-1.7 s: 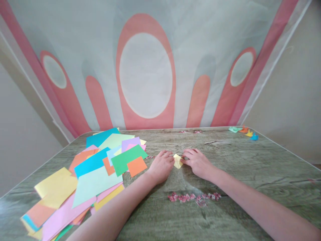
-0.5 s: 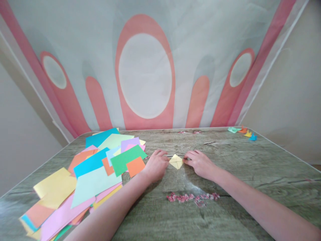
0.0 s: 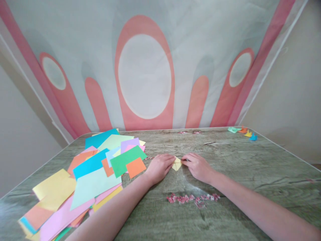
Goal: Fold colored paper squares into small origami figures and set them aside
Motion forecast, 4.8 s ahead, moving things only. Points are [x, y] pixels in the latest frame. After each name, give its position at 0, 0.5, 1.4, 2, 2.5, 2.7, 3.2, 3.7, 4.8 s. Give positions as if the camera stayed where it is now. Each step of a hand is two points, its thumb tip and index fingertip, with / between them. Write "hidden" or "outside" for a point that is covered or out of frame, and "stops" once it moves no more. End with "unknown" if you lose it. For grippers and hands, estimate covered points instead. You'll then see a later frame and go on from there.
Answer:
left hand: [172, 165]/[177, 160] [174, 165]/[173, 164] [173, 162]/[173, 164] [179, 164]/[179, 164] [175, 166]/[180, 165] [173, 163]/[177, 164] [172, 165]/[174, 166] [174, 163]/[173, 166] [173, 163]/[171, 163]
right hand: [186, 164]/[180, 164] [181, 165]/[178, 163] [182, 163]/[178, 162] [182, 159]/[181, 162] [182, 162]/[179, 159] [183, 159]/[181, 156] [183, 167]/[180, 166] [183, 163]/[184, 166] [181, 161]/[187, 164]

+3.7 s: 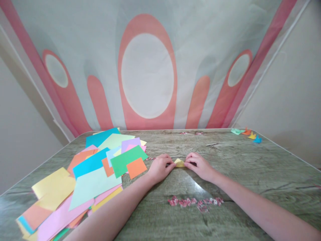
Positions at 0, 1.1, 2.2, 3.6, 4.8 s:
left hand: [175, 164]/[174, 168] [174, 164]/[172, 164] [177, 169]/[179, 166] [176, 168]/[179, 164] [171, 172]/[173, 168]

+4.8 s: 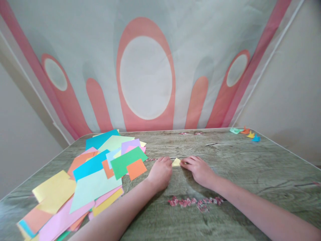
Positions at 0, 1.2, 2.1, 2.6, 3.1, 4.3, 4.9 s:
right hand: [188, 168]/[180, 166] [185, 168]/[181, 163] [186, 163]/[181, 160] [182, 166]/[180, 159] [184, 165]/[179, 158] [185, 168]/[181, 167] [185, 168]/[182, 169]

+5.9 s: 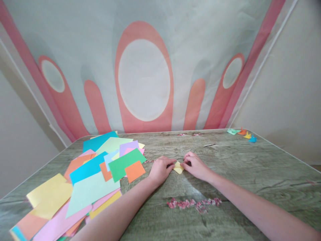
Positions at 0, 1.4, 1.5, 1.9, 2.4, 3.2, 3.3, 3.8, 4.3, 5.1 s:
left hand: [175, 166]/[177, 162] [174, 169]/[177, 165] [173, 168]/[177, 164] [171, 166]/[176, 162] [171, 166]/[175, 162] [172, 167]/[177, 162] [172, 167]/[176, 163] [170, 167]/[172, 165] stops
right hand: [182, 164]/[185, 168] [182, 167]/[176, 164] [183, 167]/[175, 163] [183, 167]/[174, 163] [187, 165]/[181, 165] [185, 166]/[176, 163] [185, 166]/[176, 164] [186, 166]/[178, 164] [187, 164]/[177, 163] [183, 163]/[176, 162]

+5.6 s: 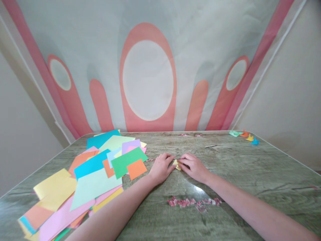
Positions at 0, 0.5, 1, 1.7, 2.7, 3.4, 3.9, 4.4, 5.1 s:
left hand: [176, 166]/[176, 157] [177, 170]/[175, 163] [178, 169]/[178, 159] [178, 168]/[178, 168] [177, 164]/[177, 162] [175, 169]/[176, 171] [177, 168]/[177, 170] [175, 165]/[174, 167] [176, 164]/[172, 166]
right hand: [180, 166]/[178, 163] [181, 167]/[176, 161] [181, 166]/[177, 156] [181, 167]/[181, 170] [185, 164]/[183, 165] [183, 168]/[183, 171] [183, 167]/[184, 170] [182, 165]/[186, 169] [183, 164]/[185, 168]

